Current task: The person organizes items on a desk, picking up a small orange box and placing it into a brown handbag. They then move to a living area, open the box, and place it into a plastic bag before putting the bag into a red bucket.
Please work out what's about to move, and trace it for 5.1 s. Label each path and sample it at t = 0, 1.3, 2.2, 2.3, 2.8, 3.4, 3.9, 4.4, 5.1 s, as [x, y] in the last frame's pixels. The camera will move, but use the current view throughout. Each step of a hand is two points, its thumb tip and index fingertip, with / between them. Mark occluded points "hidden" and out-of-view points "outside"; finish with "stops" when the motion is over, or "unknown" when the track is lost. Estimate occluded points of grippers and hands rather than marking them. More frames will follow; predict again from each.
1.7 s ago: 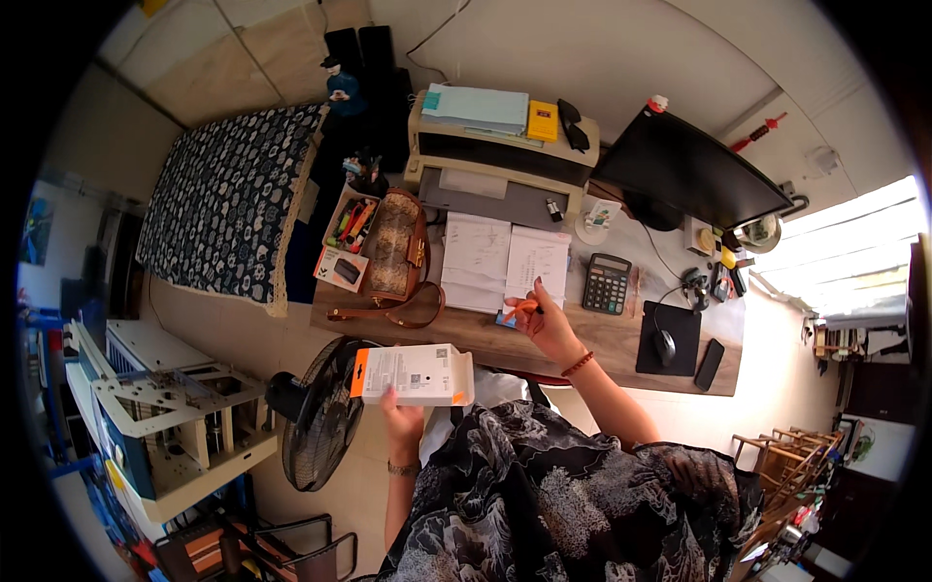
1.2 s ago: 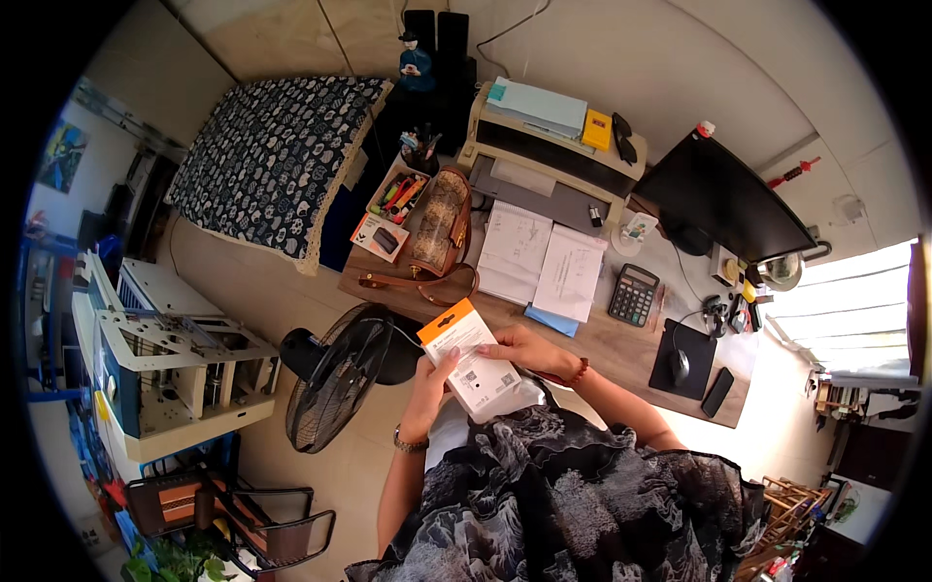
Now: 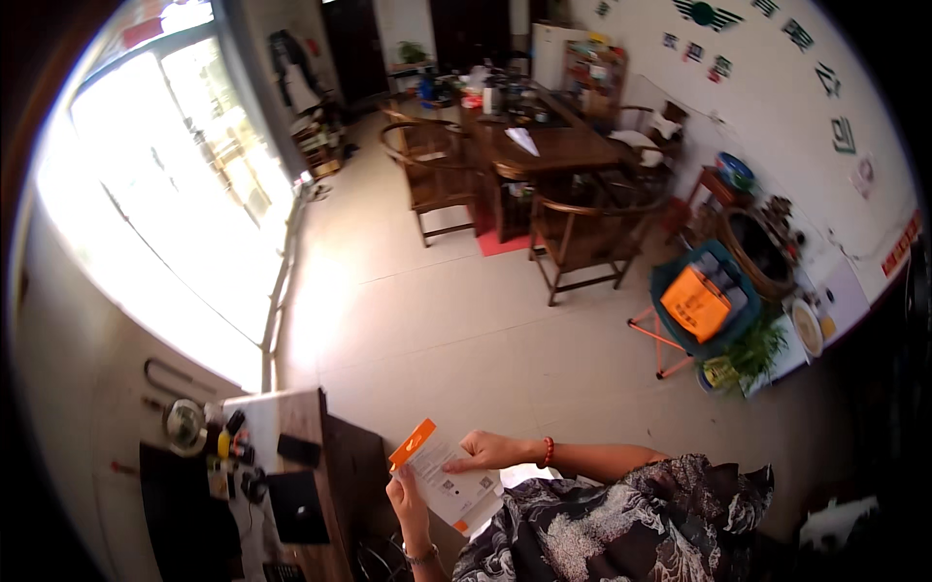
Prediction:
white and orange cardboard box: [444, 477] [526, 266] [537, 243] [542, 245] [546, 261] [542, 265] [470, 268] [481, 213] [555, 223]
orange watch strap: hidden hidden [590, 260] [588, 261] [578, 280] [634, 258] hidden hidden hidden
wooden round-back armchair: [585, 233] [585, 233] [586, 238] [584, 237] [584, 260] [580, 270] [526, 275] [524, 253] [511, 245]
left hand: [402, 466]/[425, 476] [515, 253]/[523, 255] [530, 242]/[536, 247] [536, 243]/[542, 248] [546, 260]/[543, 265] [538, 268]/[536, 267] [465, 267]/[465, 269] [460, 219]/[457, 219] [532, 225]/[528, 223]
right hand: [448, 466]/[449, 471] [549, 259]/[544, 253] [598, 242]/[599, 253] [597, 242]/[599, 253] [592, 264]/[589, 275] [642, 264]/[646, 271] [575, 263]/[579, 273] [542, 226]/[550, 232] [501, 201]/[503, 191]

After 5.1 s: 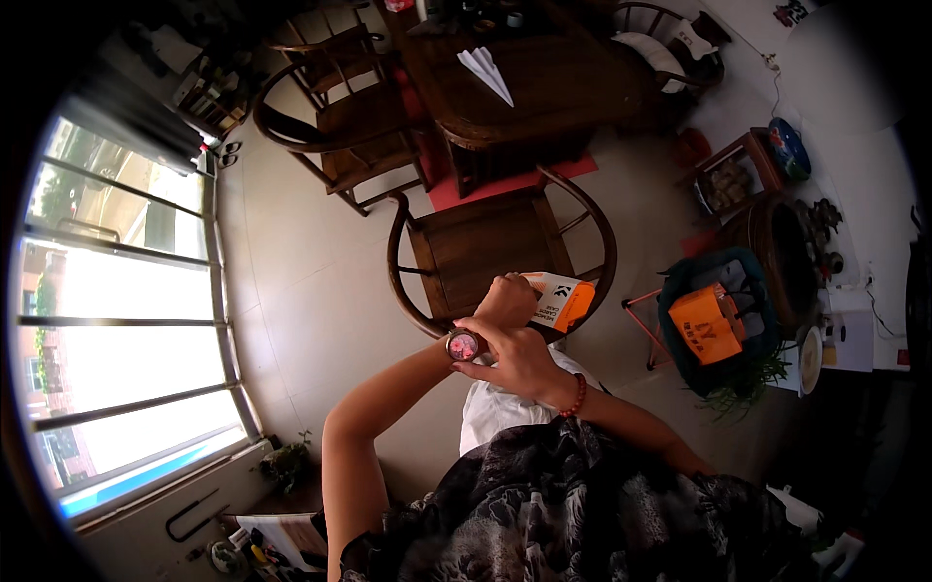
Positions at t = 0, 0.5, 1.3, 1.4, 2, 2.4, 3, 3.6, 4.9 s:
white and orange cardboard box: [558, 301] [664, 330] [701, 255] [716, 237] [721, 155] [711, 119] [724, 94] [730, 79] [750, 93]
left hand: [518, 304]/[512, 299] [626, 336]/[624, 330] [704, 255]/[700, 252] [716, 234]/[712, 233] [706, 137]/[709, 137] [697, 103]/[698, 117] [721, 87]/[719, 92] [724, 73]/[721, 77] [731, 71]/[736, 97]
right hand: [465, 369]/[467, 325] [623, 345]/[628, 304] [745, 268]/[739, 261] [738, 247]/[730, 236] [731, 160]/[727, 152] [726, 126]/[722, 118] [733, 94]/[728, 106] [741, 79]/[735, 89] [761, 95]/[759, 90]

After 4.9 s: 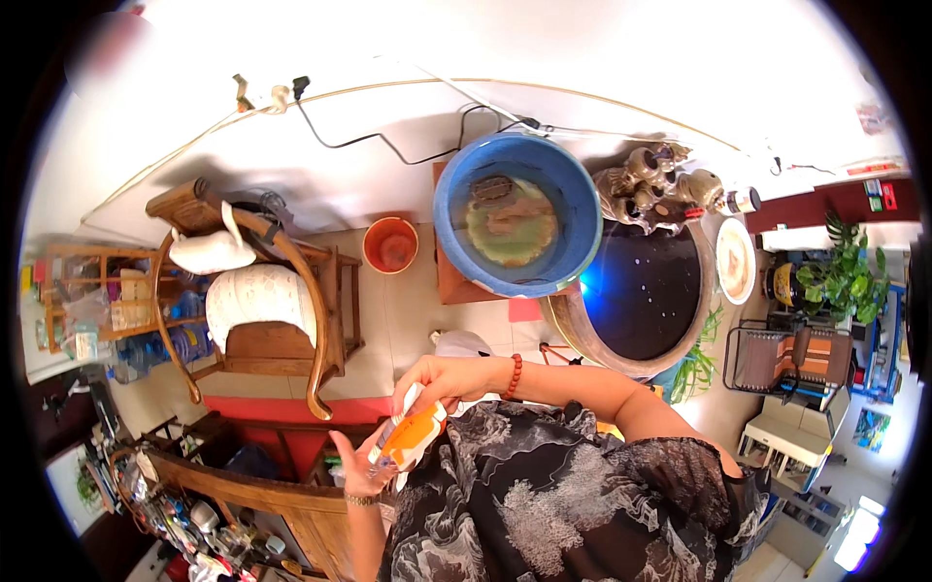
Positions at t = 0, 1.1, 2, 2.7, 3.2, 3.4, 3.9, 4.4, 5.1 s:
white and orange cardboard box: [408, 435] [392, 539] [421, 527] [408, 520] [328, 499] [330, 476] [332, 442] [341, 429] [300, 448]
clear plastic bag: [348, 467] [348, 467] [346, 468] [330, 456] [322, 490] [337, 459] [356, 406] [360, 387] [366, 428]
left hand: [344, 435]/[396, 413] [398, 530]/[403, 531] [425, 518]/[422, 521] [410, 509]/[411, 513] [342, 493]/[341, 494] [350, 475]/[349, 478] [355, 433]/[340, 427] [365, 424]/[363, 429] [317, 445]/[304, 439]
right hand: [416, 414]/[401, 419] [358, 525]/[352, 532] [363, 473]/[357, 472] [345, 450]/[343, 450] [340, 467]/[337, 474] [355, 465]/[345, 446] [377, 418]/[361, 388] [381, 388]/[374, 359] [378, 395]/[365, 395]

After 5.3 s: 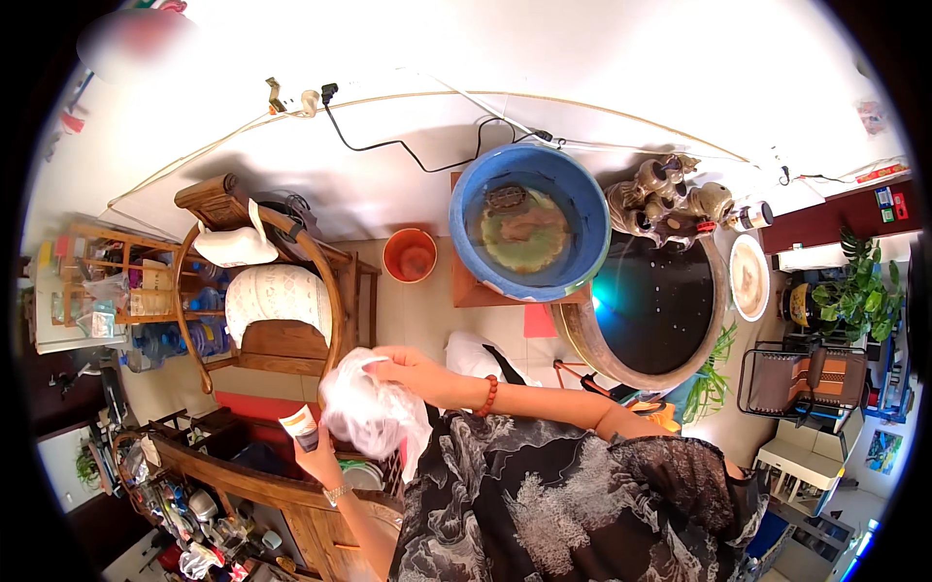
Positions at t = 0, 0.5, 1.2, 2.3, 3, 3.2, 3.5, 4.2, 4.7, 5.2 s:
white and orange cardboard box: [301, 428] [303, 432] [261, 486] [299, 505] [344, 457] [324, 428] [327, 433] [335, 444] [343, 456] [350, 462]
clear plastic bag: [371, 407] [330, 415] [330, 453] [311, 451] [322, 459] [327, 457] [328, 486] [334, 447] [343, 453] [354, 431]
left hand: [320, 424]/[311, 424] [335, 431]/[329, 426] [279, 472]/[277, 474] [315, 499]/[307, 496] [344, 469]/[343, 445] [343, 442]/[335, 425] [326, 443]/[321, 435] [341, 445]/[323, 439] [344, 458]/[332, 451] [348, 473]/[326, 465]
right hand: [368, 369]/[354, 374] [345, 408]/[343, 410] [383, 420]/[377, 399] [343, 409]/[294, 399] [335, 421]/[272, 418] [356, 466]/[294, 471] [363, 497]/[299, 490] [358, 462]/[296, 429] [372, 462]/[311, 437] [389, 390]/[353, 380]

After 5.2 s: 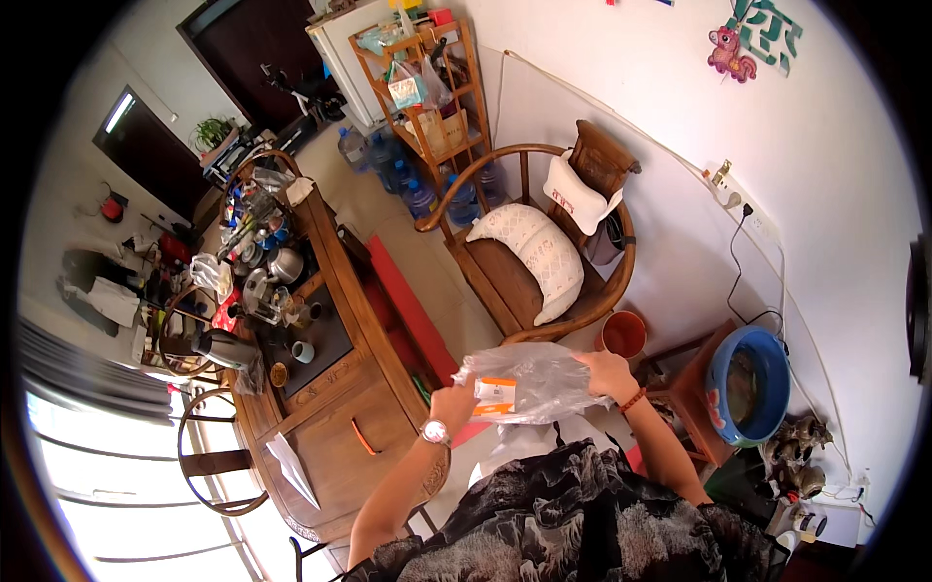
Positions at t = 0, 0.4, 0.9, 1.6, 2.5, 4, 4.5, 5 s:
white and orange cardboard box: [494, 396] [505, 380] [526, 383] [566, 404] [560, 403] [627, 327] [618, 337] [610, 358]
clear plastic bag: [530, 383] [543, 374] [568, 372] [599, 376] [584, 388] [642, 304] [632, 312] [619, 332]
left hand: [474, 400]/[469, 376] [467, 389]/[480, 357] [510, 387]/[519, 374] [544, 374]/[532, 343] [546, 413]/[526, 382] [600, 349]/[591, 324] [597, 348]/[588, 322] [581, 361]/[581, 336]
right hand: [591, 387]/[575, 355] [602, 391]/[593, 363] [601, 386]/[613, 357] [625, 403]/[631, 371] [626, 376]/[617, 360] [637, 339]/[653, 327] [633, 342]/[645, 331] [621, 367]/[625, 368]

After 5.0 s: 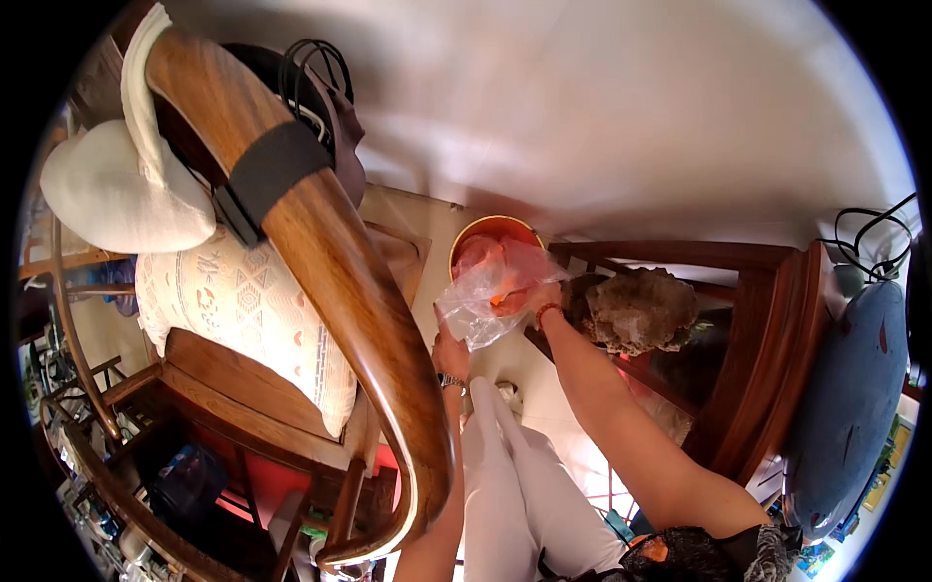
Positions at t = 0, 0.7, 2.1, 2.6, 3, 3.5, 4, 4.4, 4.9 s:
white and orange cardboard box: [502, 295] [464, 383] [478, 363] [485, 286] hidden hidden hidden hidden hidden
clear plastic bag: [495, 290] [481, 378] [482, 367] [506, 291] stops
small red bucket: [497, 258] [467, 370] [483, 367] [506, 287] stops
left hand: [462, 342]/[433, 305] [436, 414]/[401, 392] [421, 391]/[432, 385] [460, 319]/[458, 316] [477, 507]/[480, 499] outside outside outside outside
right hand: [528, 288]/[534, 282] [505, 387]/[506, 357] [519, 330]/[507, 331] [550, 302]/[540, 298] [539, 451]/[533, 448] [586, 475]/[585, 464] [537, 507]/[536, 500] [567, 481]/[570, 467] [407, 560]/[403, 547]

